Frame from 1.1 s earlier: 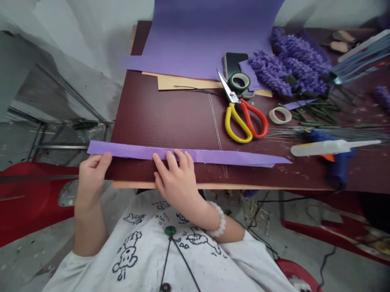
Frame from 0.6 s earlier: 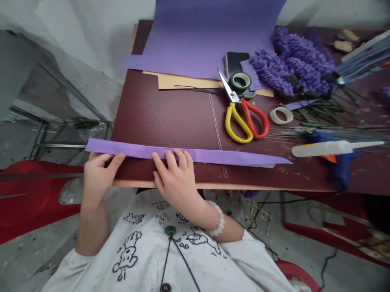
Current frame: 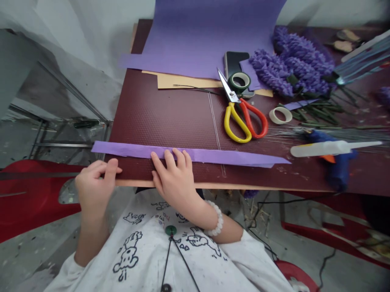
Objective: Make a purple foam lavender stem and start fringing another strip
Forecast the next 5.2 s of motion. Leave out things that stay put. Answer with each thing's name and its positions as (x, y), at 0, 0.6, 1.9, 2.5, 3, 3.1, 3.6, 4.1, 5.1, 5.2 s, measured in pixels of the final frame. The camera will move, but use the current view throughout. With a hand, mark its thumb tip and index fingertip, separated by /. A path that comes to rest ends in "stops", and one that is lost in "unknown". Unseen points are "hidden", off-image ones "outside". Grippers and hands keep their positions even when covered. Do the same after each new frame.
left hand: (114, 161)/(119, 170) (132, 170)/(131, 149) (137, 174)/(137, 155) (153, 171)/(153, 151) (194, 175)/(196, 156) (199, 174)/(201, 156) (207, 175)/(208, 157) (214, 177)/(213, 157) (238, 181)/(228, 157) (243, 179)/(231, 156)
right hand: (155, 172)/(153, 154) (155, 173)/(153, 155) (179, 175)/(174, 158) (209, 172)/(207, 158) (227, 172)/(223, 159) (227, 172)/(224, 159) (243, 172)/(240, 160) (254, 171)/(248, 159) (267, 172)/(256, 157) (276, 171)/(263, 154)

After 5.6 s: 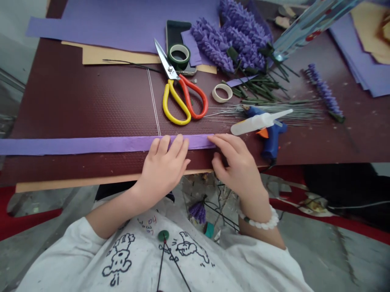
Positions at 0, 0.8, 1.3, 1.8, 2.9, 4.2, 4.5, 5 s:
long folded purple foam strip: (105, 144) (104, 125) (108, 122) (108, 122) (111, 117) (120, 106) stops
left hand: (186, 160)/(187, 141) (160, 146)/(167, 147) (178, 169)/(186, 161) (177, 171)/(185, 160) (175, 172)/(184, 161) (189, 180)/(190, 149) (181, 177)/(188, 155) (181, 177)/(186, 155)
right hand: (218, 155)/(205, 137) (216, 150)/(201, 146) (213, 158)/(201, 154) (213, 158)/(202, 154) (214, 164)/(201, 160) (213, 178)/(198, 165) (213, 178)/(199, 164) (197, 171)/(192, 150)

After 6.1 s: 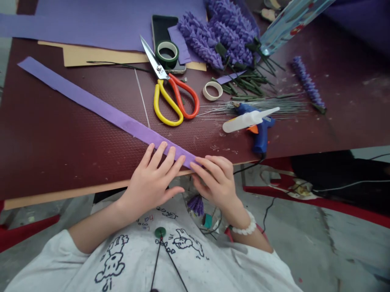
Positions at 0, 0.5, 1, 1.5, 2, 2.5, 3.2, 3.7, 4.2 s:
long folded purple foam strip: (106, 111) (108, 112) (108, 112) (107, 111) (107, 112) (117, 105) (112, 107) (116, 113) (122, 122)
left hand: (183, 188)/(184, 158) (180, 187)/(182, 158) (182, 191)/(183, 162) (184, 196)/(189, 166) (184, 201)/(198, 174) (180, 194)/(180, 175) (177, 179)/(188, 165) (165, 178)/(171, 154) (141, 163)/(134, 134)
right hand: (195, 173)/(191, 164) (191, 176)/(189, 164) (198, 178)/(192, 166) (200, 179)/(195, 167) (199, 177)/(210, 161) (207, 166)/(226, 150) (201, 167)/(208, 152) (205, 171)/(229, 155) (211, 177)/(209, 171)

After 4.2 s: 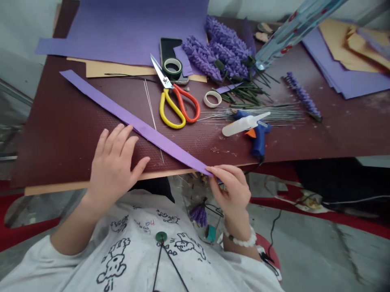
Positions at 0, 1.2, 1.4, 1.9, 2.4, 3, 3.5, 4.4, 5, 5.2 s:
long folded purple foam strip: (132, 122) (144, 127) (143, 127) (143, 128) (142, 127) (143, 128) (143, 133) (132, 133) stops
left hand: (146, 159)/(142, 132) (147, 159)/(148, 147) (148, 153)/(150, 139) (151, 136)/(147, 141) (142, 132)/(142, 134) (141, 144)/(145, 146) (129, 150)/(127, 147) (96, 159)/(101, 148) (51, 159)/(65, 143) (64, 151)/(105, 150)
right hand: (212, 176)/(209, 168) (158, 138)/(154, 141) (164, 144)/(159, 147) (164, 144)/(162, 145) (199, 152)/(195, 155) (215, 167)/(216, 172) (163, 150)/(162, 143) (103, 156)/(102, 132) (126, 154)/(120, 144) (110, 160)/(102, 146)

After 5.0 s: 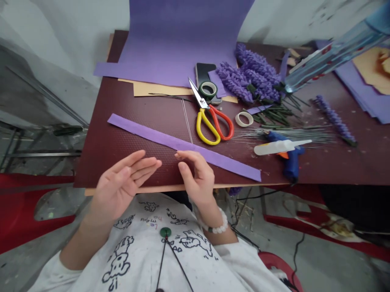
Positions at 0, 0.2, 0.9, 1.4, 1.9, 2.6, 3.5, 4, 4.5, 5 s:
long folded purple foam strip: (182, 146) (182, 146) (182, 146) (182, 146) (182, 146) (182, 146) (183, 146) (143, 140) (153, 144) (155, 143)
left hand: (131, 166)/(143, 154) (136, 159)/(165, 160) (157, 189)/(178, 170) (143, 171)/(182, 173) (152, 179)/(179, 174) (150, 157)/(152, 158) (183, 146)/(184, 139) (161, 142)/(162, 134) (164, 161)/(169, 148) (166, 164)/(171, 151)
right hand: (179, 165)/(175, 155) (169, 170)/(166, 158) (176, 157)/(175, 171) (195, 166)/(192, 177) (175, 170)/(171, 171) (231, 185)/(227, 191) (221, 181)/(227, 182) (225, 183)/(230, 195) (217, 178)/(214, 181) (225, 177)/(227, 187)

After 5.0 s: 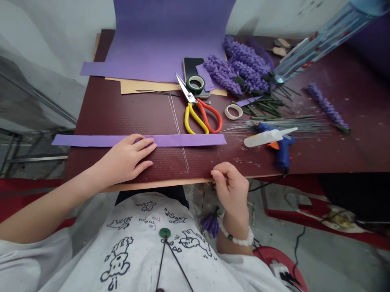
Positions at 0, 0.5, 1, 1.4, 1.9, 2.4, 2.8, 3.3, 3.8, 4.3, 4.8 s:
long folded purple foam strip: (140, 140) (139, 139) (143, 124) (143, 112) (132, 117) (138, 80) (132, 104) (135, 104) (134, 105) (130, 105) (130, 111)
scissors with yellow and red handles: (196, 107) (196, 107) (196, 107) (196, 107) (196, 107) (196, 107) (196, 107) (193, 108) (192, 100) (193, 87) (195, 88)
left hand: (153, 161)/(159, 148) (166, 143)/(171, 130) (158, 127)/(161, 130) (152, 120)/(155, 124) (157, 119)/(158, 115) (122, 125)/(132, 122) (137, 112)/(139, 102) (131, 127)/(142, 105) (142, 123)/(142, 125) (144, 129)/(146, 103) (154, 141)/(149, 129)
right hand: (212, 171)/(215, 181) (225, 176)/(230, 177) (237, 174)/(236, 186) (234, 170)/(235, 161) (198, 123)/(194, 125) outside (195, 88)/(194, 83) (191, 120)/(200, 113) (189, 112)/(195, 99) (193, 105)/(203, 80) (189, 101)/(196, 87)

